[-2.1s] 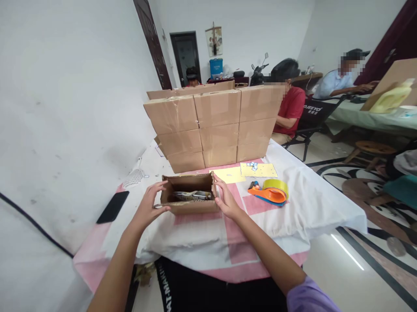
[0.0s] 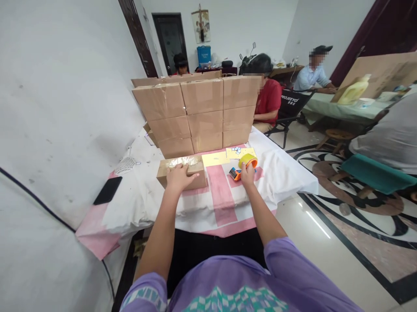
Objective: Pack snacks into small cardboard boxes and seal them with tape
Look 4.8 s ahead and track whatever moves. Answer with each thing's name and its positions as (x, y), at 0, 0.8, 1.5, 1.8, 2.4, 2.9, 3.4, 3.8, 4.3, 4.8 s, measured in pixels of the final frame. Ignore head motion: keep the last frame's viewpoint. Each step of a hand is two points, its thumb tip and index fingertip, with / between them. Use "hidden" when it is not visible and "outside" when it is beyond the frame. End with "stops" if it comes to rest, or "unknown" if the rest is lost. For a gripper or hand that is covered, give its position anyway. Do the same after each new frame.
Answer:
orange tape dispenser with yellow tape: (244, 166) (230, 169) (233, 183) (245, 168) (236, 170) stops
strip of clear tape: hidden (218, 192) (214, 211) (201, 211) (203, 201) (196, 186) (188, 164) stops
left hand: (197, 174)/(188, 165) (217, 193)/(219, 199) (211, 205)/(212, 213) (201, 205)/(202, 203) (198, 206)/(191, 192) (200, 209)/(188, 195) (193, 179)/(189, 168) (194, 181)/(188, 170) stops
right hand: (244, 162)/(245, 168) (241, 162)/(230, 166) (251, 169)/(238, 172) (247, 158)/(246, 167) (220, 181)/(221, 178) (204, 174)/(203, 179) (187, 163)/(187, 162) (222, 140)/(221, 138) (239, 155)/(235, 152) (244, 152)/(241, 152)

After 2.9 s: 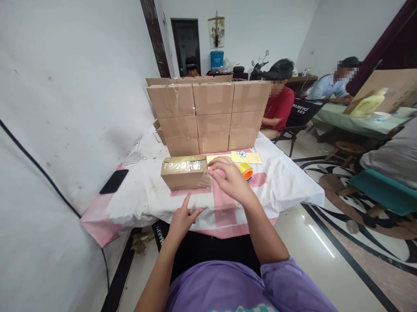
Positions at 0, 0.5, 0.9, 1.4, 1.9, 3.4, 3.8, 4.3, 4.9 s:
strip of clear tape: (199, 184) (193, 162) stops
small blue-edged label sticker: hidden hidden hidden hidden hidden hidden hidden (251, 145) (212, 169)
left hand: (201, 207)/(190, 193) (196, 178)/(193, 167) (198, 180)/(193, 168) (199, 179)/(191, 169) (199, 180)/(191, 170) (199, 185)/(191, 174) (200, 180)/(192, 169) (199, 181)/(191, 170) (199, 183)/(188, 170)
right hand: (209, 172)/(208, 177) (192, 162)/(192, 161) (228, 141)/(227, 140) (244, 158)/(240, 155) (249, 156)/(246, 156) (249, 166)/(249, 167) (249, 164)/(246, 164) (251, 147)/(251, 147) (214, 169)/(213, 169)

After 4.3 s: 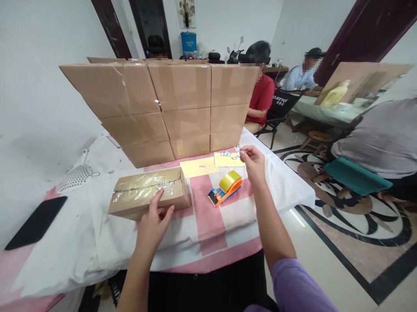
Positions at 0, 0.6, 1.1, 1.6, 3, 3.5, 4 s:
small cardboard box: (150, 193) (155, 189) (154, 190) (154, 189) (151, 192) (144, 197) (140, 202)
small blue-edged label sticker: (238, 150) (190, 185) (185, 189) (185, 188) (181, 188) (183, 187) hidden
right hand: (239, 152)/(238, 152) (194, 184)/(192, 185) (189, 187)/(185, 187) (188, 186)/(185, 186) (186, 196)/(179, 182) (184, 197)/(182, 182) (173, 221)/(179, 174)

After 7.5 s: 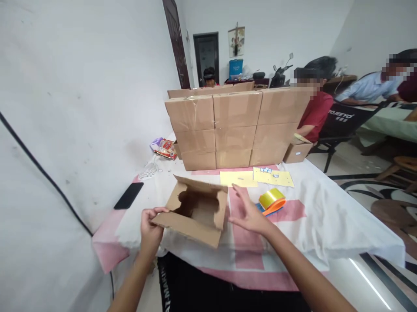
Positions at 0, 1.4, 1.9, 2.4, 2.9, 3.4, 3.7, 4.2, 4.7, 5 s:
small cardboard box: (194, 211) hidden hidden (202, 193) (194, 194) (195, 191) (192, 196) stops
purple snack packet: (157, 144) (160, 139) (159, 139) (132, 135) (210, 181) (209, 187) (213, 196) (211, 199) stops
left hand: (166, 217)/(153, 218) (162, 143)/(159, 141) (163, 142)/(159, 140) (124, 137)/(111, 131) (199, 173)/(197, 176) (202, 185)/(204, 185) (209, 200)/(207, 202) (207, 200)/(211, 202) (207, 196)/(209, 202) unknown

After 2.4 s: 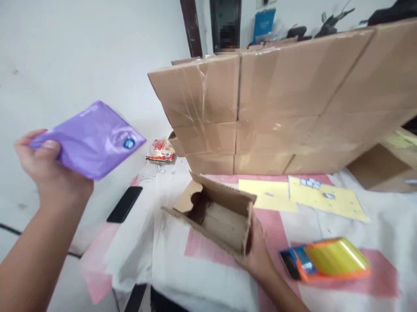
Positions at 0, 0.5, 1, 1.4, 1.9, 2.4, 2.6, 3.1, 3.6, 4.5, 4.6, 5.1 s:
small cardboard box: (214, 214) (204, 222) (206, 217) (202, 226) (202, 227) (203, 223) (201, 227) (202, 229) (201, 225) (220, 232) (221, 241) (229, 247)
purple snack packet: (91, 140) (229, 249) (225, 239) (232, 264) (229, 264) (224, 255) (225, 255) (227, 255) (228, 254) (235, 260) (235, 260) hidden
left hand: (73, 147)/(56, 135) (208, 208)/(207, 204) (214, 216)/(217, 212) (223, 243)/(221, 243) (220, 242)/(226, 243) (221, 233)/(224, 238) unknown
right hand: (228, 249)/(250, 210) (228, 259)/(246, 209) (227, 255)/(244, 206) (228, 257)/(243, 209) (227, 262)/(242, 211) (227, 263)/(243, 212) (227, 261)/(242, 211) (228, 264)/(241, 211) (227, 259)/(241, 209) (246, 271)/(259, 228) (249, 277)/(257, 234) (273, 271)/(283, 225)

